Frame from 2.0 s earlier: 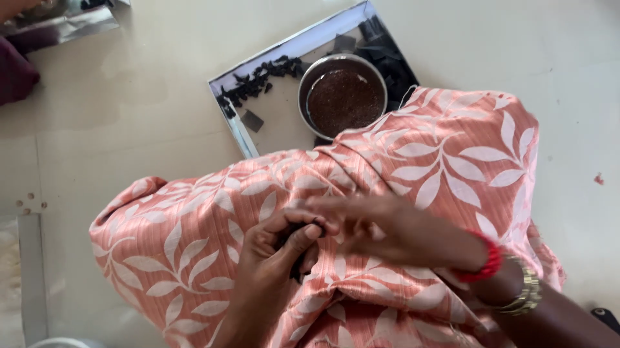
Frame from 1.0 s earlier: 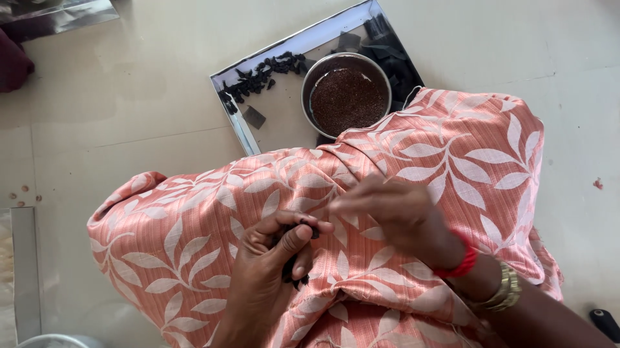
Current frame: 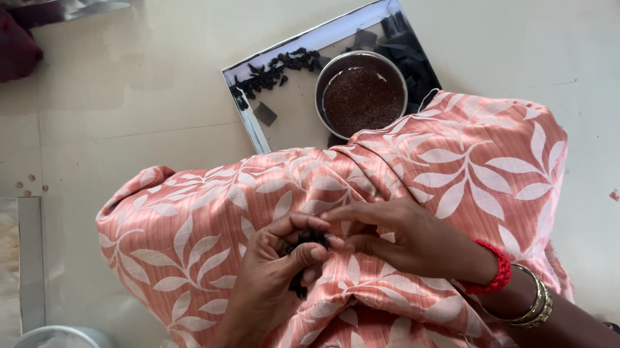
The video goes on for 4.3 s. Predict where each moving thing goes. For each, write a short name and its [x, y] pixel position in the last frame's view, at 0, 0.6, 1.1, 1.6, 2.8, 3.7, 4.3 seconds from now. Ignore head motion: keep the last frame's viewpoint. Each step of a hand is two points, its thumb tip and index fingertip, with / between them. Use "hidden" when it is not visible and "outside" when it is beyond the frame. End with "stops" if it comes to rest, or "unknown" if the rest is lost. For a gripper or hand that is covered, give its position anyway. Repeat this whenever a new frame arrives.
string of black fabric buds: [303, 249] [309, 252] [315, 251] [310, 257] [286, 260] [312, 271] [271, 215]
left hand: [318, 248]/[323, 228] [322, 248]/[330, 238] [331, 251]/[337, 246] [307, 237]/[321, 224] [313, 258]/[319, 253] [335, 275]/[335, 274] [290, 196]/[295, 200]
right hand: [350, 248]/[323, 217] [362, 234]/[353, 230] [339, 233]/[319, 206] [342, 264]/[309, 249] [488, 204]/[466, 199] [335, 249]/[335, 240] [301, 63]/[302, 64]

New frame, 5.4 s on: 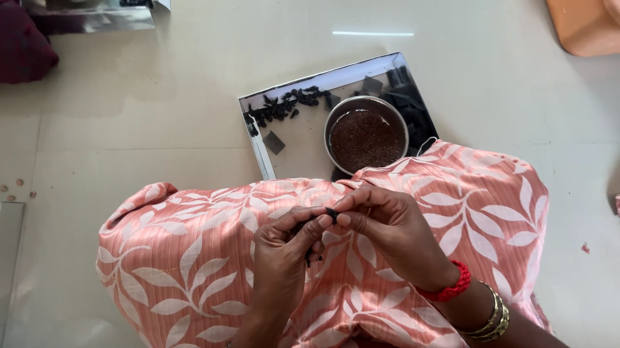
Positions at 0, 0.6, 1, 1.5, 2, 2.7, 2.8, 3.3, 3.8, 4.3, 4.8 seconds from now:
string of black fabric buds: [306, 237] [322, 261] [326, 266] [327, 265] [330, 269] [318, 261] [316, 263] [331, 270] [326, 261] [346, 277] [337, 262]
small black fabric bud: [331, 215] [344, 248] [346, 248] [349, 247] [353, 260] [343, 258] [345, 259] [358, 267] [357, 249] [369, 271] [366, 256]
left hand: [322, 220]/[327, 212] [336, 250]/[339, 246] [340, 251]/[344, 249] [340, 253]/[346, 243] [342, 258]/[348, 252] [334, 261]/[337, 257] [339, 261]/[341, 252] [348, 269]/[350, 265] [347, 255]/[351, 248] [359, 271]/[360, 270] [355, 261]/[361, 256]
right hand: [346, 217]/[338, 212] [358, 264]/[353, 251] [358, 266]/[363, 250] [364, 261]/[359, 251] [359, 272]/[351, 227] [368, 254]/[352, 257] [370, 265]/[353, 267] [370, 239]/[358, 233] [365, 304]/[357, 301] [376, 234]/[369, 228] [363, 292]/[357, 289]

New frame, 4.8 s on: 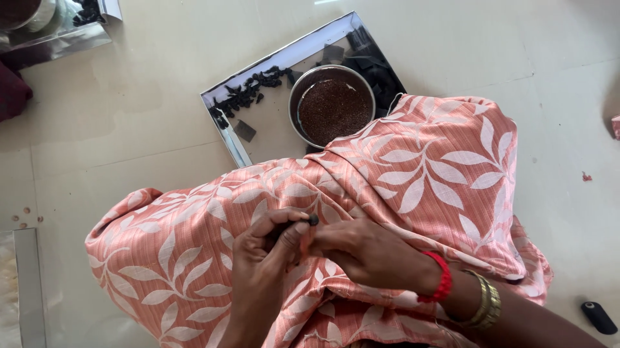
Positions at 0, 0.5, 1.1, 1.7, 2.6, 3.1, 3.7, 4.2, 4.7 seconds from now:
string of black fabric buds: [285, 231] [294, 248] [285, 249] [276, 242] [294, 243] [287, 248] [293, 252] stops
left hand: [301, 227]/[308, 221] [300, 235]/[305, 232] [292, 224]/[298, 215] [283, 236]/[289, 228] [305, 237]/[314, 231] [285, 228]/[294, 220] [297, 244]/[304, 239] [302, 239]/[311, 234] [304, 242]/[314, 236]
right hand: [319, 255]/[313, 254] [332, 214]/[327, 218] [309, 223]/[283, 199] [405, 172]/[383, 176] [326, 210]/[313, 167] [322, 245]/[288, 239] [437, 157]/[419, 164] [323, 239]/[312, 230] [321, 234]/[306, 227]

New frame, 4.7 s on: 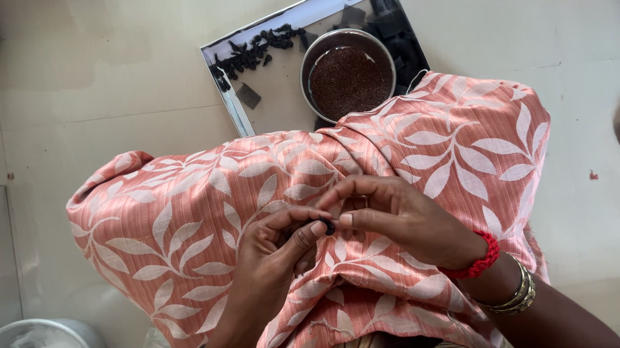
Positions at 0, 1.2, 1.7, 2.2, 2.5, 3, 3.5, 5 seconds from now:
string of black fabric buds: [305, 234] [278, 233] [288, 234] [288, 237] [279, 240] [268, 220] [270, 210] [260, 222]
left hand: [318, 228]/[329, 222] [287, 226]/[292, 222] [301, 231]/[307, 223] [293, 226]/[301, 216] [283, 234]/[289, 227] [295, 213]/[295, 211] [292, 200]/[295, 203] [283, 210]/[288, 202]
right hand: [341, 221]/[323, 212] [424, 175]/[416, 133] [345, 196]/[331, 154] [324, 252]/[290, 242] [438, 169]/[414, 167] [440, 144]/[427, 145] [270, 63]/[260, 63] [299, 216]/[288, 199]

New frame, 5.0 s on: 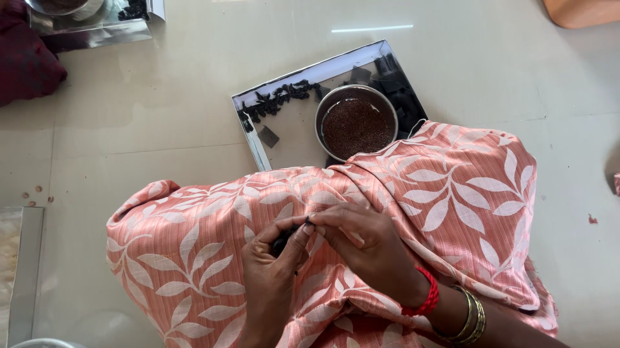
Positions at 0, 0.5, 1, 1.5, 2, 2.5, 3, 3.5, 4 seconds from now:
string of black fabric buds: [286, 240] [289, 244] [293, 240] [289, 211] [293, 208] [309, 225] [321, 234] [306, 213] [310, 226]
small black fabric bud: [309, 222] [319, 236] [322, 233] [318, 205] [322, 196] [339, 222] [353, 239] [334, 207] [334, 220]
left hand: [307, 229]/[311, 223] [313, 238]/[315, 234] [318, 236]/[319, 236] [314, 207]/[314, 207] [312, 204]/[314, 197] [330, 224]/[333, 221] [342, 239]/[345, 236] [323, 211]/[326, 207] [329, 222]/[325, 217]
right hand: [322, 233]/[314, 218] [329, 234]/[315, 204] [344, 222]/[322, 200] [339, 198]/[328, 205] [331, 239]/[328, 242] [350, 198]/[342, 188] [342, 201]/[339, 196] [340, 251]/[335, 251] [364, 220]/[349, 214]

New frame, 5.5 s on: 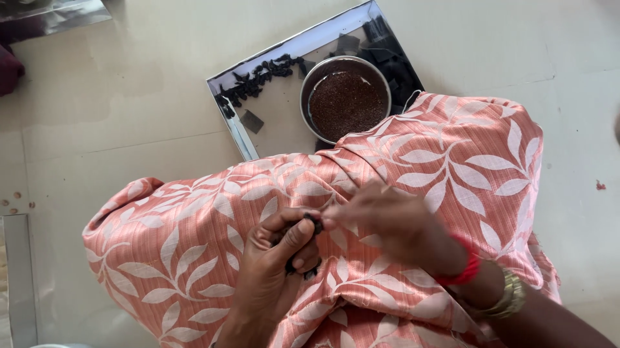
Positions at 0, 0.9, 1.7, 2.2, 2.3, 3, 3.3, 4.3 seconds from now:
string of black fabric buds: [303, 246] [307, 238] [288, 247] [289, 229] [290, 230] [273, 213] [257, 208] [283, 233]
small black fabric bud: hidden hidden hidden hidden hidden [273, 72] [276, 165] [302, 210]
left hand: [303, 225]/[312, 216] [322, 232]/[326, 228] [290, 234]/[294, 224] [311, 225]/[310, 225] [310, 227]/[309, 227] [289, 204]/[296, 204] [263, 183]/[268, 180] [297, 216]/[303, 212]
right hand: [355, 222]/[332, 217] [344, 201]/[325, 178] [423, 179]/[413, 178] [399, 149]/[386, 151] [375, 92]/[359, 89] [281, 74]/[277, 73] [283, 163]/[275, 167] [312, 228]/[307, 215]

